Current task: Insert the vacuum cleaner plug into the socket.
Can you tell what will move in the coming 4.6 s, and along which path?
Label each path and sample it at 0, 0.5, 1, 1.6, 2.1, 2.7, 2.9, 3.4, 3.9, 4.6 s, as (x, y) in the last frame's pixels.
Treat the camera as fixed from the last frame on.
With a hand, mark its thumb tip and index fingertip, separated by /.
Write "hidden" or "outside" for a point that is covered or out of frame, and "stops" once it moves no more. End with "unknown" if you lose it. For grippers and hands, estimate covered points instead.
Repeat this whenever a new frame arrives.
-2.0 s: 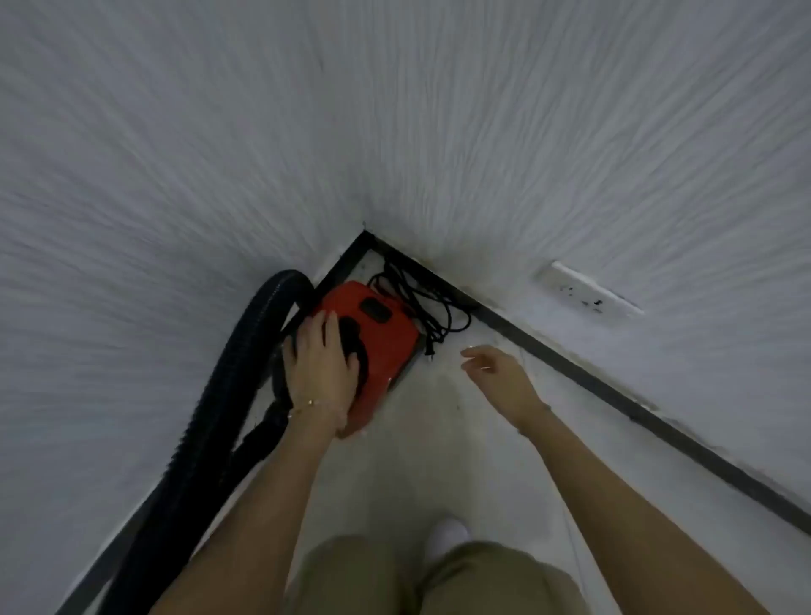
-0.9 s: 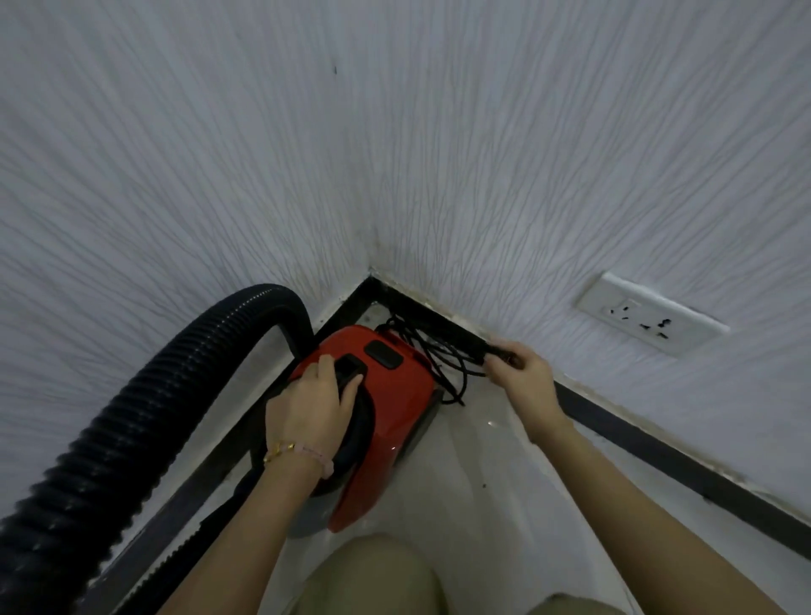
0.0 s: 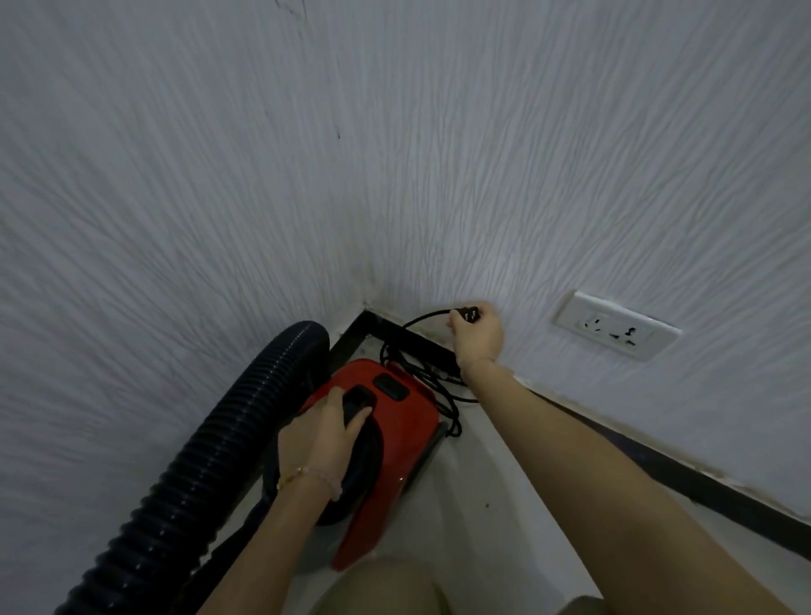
red and black vacuum cleaner: (361, 450) (351, 458) (344, 469) (346, 467) (355, 466) (358, 464) (359, 463) (358, 462) (360, 459) (359, 455)
black power plug with cord: (469, 313) (479, 324) (470, 318) (580, 326) outside (625, 354) (623, 356) (619, 349) stops
left hand: (368, 399)/(348, 399) (335, 418)/(319, 411) (320, 439)/(307, 435) (329, 416)/(309, 416) (345, 409)/(322, 414) (357, 409)/(335, 405) (355, 406)/(336, 407) (355, 410)/(335, 414) (355, 409)/(336, 417) (352, 411)/(332, 411)
right hand: (457, 310)/(458, 312) (478, 326)/(478, 328) (459, 313)/(461, 317) (556, 320)/(561, 320) (792, 241)/(758, 236) (615, 363)/(598, 363) (615, 365)/(601, 364) (610, 350)/(595, 352) (615, 349)/(601, 351) (614, 343)/(608, 343)

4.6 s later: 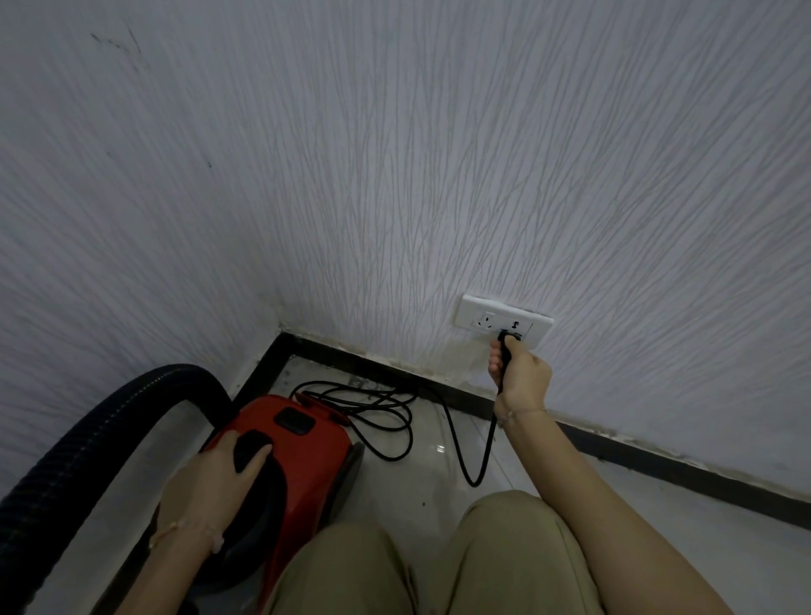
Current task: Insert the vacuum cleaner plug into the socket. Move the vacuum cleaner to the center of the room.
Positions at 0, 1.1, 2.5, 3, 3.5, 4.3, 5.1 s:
red and black vacuum cleaner: (279, 488) (278, 478) (248, 505) (247, 508) (237, 537) hidden hidden
black ribbed vacuum hose: (76, 457) (76, 457) outside outside outside hidden hidden
left hand: (266, 445)/(246, 448) (267, 443)/(247, 460) (223, 506)/(201, 467) (213, 510)/(200, 513) (218, 535)/(195, 540) unknown
right hand: (505, 337)/(498, 339) (509, 336)/(490, 340) (110, 426)/(122, 389) (60, 397)/(64, 429) (22, 375)/(33, 385) unknown

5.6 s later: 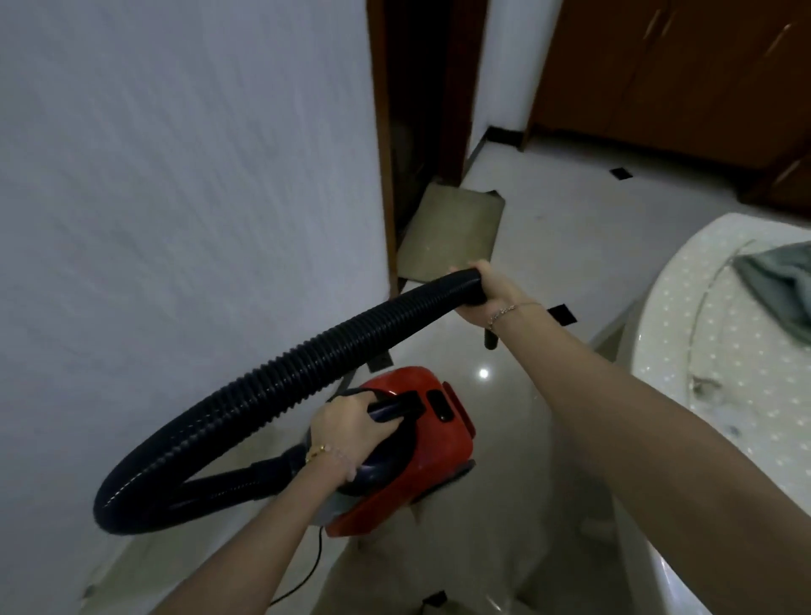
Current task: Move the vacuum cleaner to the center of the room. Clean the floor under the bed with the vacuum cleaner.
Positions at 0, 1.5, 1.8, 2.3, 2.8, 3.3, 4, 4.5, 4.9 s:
red and black vacuum cleaner: (393, 444) hidden hidden hidden (661, 261) (686, 305) (651, 314) stops
black ribbed vacuum hose: (285, 380) (511, 92) (545, 92) (650, 119) (741, 168) (763, 229) (724, 249) (728, 248) (707, 243)
right hand: (454, 266)/(452, 273) (549, 45)/(554, 47) (540, 43)/(543, 42) (567, 78)/(576, 74) (659, 153)/(664, 147) (687, 217)/(686, 215) (662, 240)/(656, 239) (665, 243)/(651, 248) (663, 245)/(651, 250)

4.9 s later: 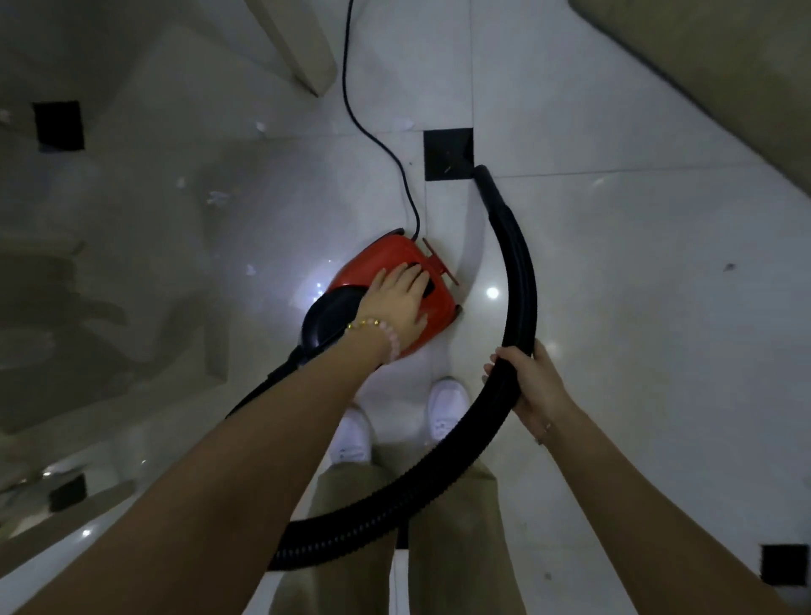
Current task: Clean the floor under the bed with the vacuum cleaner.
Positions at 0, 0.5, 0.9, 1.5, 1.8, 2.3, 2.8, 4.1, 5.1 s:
black ribbed vacuum hose: (450, 459) (467, 453) (434, 455) (397, 377) (400, 364) (391, 358) (331, 420) (254, 491) (272, 444)
left hand: (425, 310)/(424, 268) (424, 313)/(428, 269) (437, 353)/(443, 353) (411, 398)/(404, 364) (410, 378)/(402, 349) (408, 372)/(395, 337) (339, 441)/(331, 410) (240, 523)/(230, 515) (268, 464)/(258, 452)
right hand: (493, 349)/(499, 333) (496, 341)/(503, 327) (467, 321)/(472, 301) (400, 238)/(407, 227) (405, 224)/(421, 208) (379, 217)/(384, 197) (295, 297)/(310, 271) (209, 385)/(224, 368) (215, 345)/(218, 331)

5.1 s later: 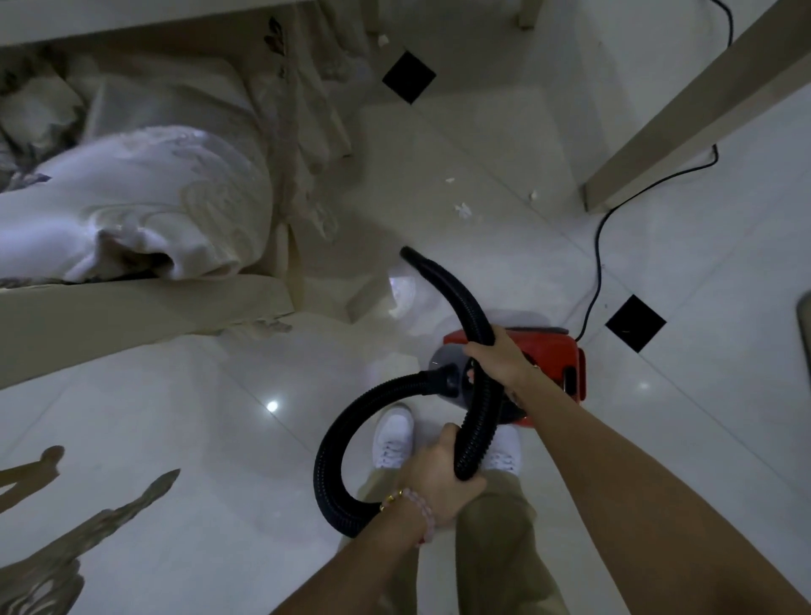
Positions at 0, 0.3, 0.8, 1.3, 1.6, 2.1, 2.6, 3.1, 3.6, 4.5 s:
black ribbed vacuum hose: (470, 450) (491, 439) (527, 416) (537, 413) (546, 387) (562, 377) (556, 359) (482, 312) (490, 346) (521, 394)
left hand: (480, 469)/(467, 451) (497, 451)/(484, 429) (534, 433)/(517, 408) (545, 433)/(529, 404) (550, 401)/(536, 375) (565, 398)/(550, 364) (566, 379)/(551, 352) (500, 325)/(486, 315) (503, 361)/(489, 340) (526, 410)/(513, 375)
right hand: (464, 347)/(467, 337) (497, 337)/(509, 326) (531, 320)/(537, 311) (549, 317)/(567, 309) (562, 294)/(577, 290) (579, 283)/(583, 274) (560, 275)/(573, 264) (459, 236)/(467, 211) (485, 263)/(483, 251) (520, 296)/(522, 289)

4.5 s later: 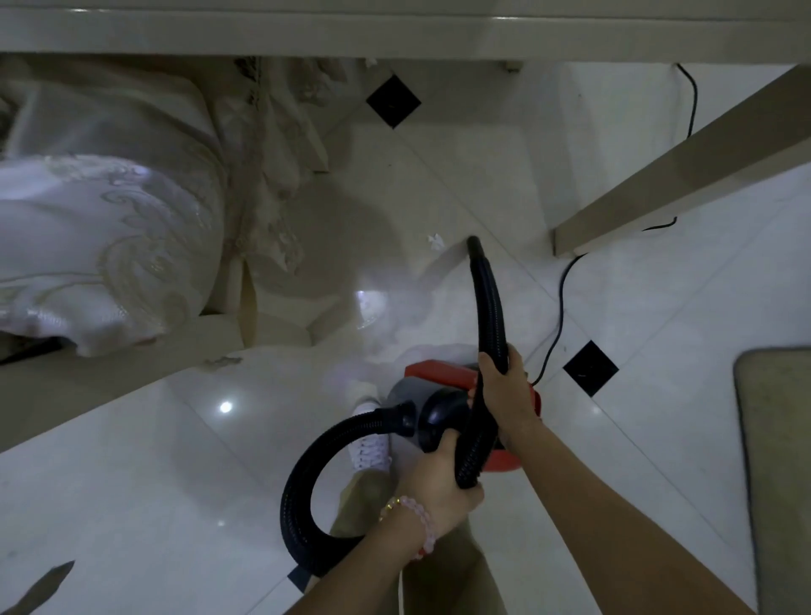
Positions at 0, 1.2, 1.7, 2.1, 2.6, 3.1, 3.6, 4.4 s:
black ribbed vacuum hose: (474, 454) (473, 468) (467, 473) (473, 479) (475, 472) (485, 489) (429, 406) (390, 417)
left hand: (477, 474)/(468, 433) (479, 498)/(468, 458) (473, 498)/(463, 456) (480, 503)/(470, 460) (480, 497)/(468, 457) (492, 519)/(479, 479) (440, 424)/(426, 405) (405, 427)/(395, 422)
right hand: (482, 351)/(484, 342) (471, 365)/(470, 354) (474, 367)/(479, 352) (464, 366)/(461, 349) (479, 369)/(480, 357) (472, 379)/(467, 369) (404, 318)/(404, 308) (357, 337)/(353, 332)

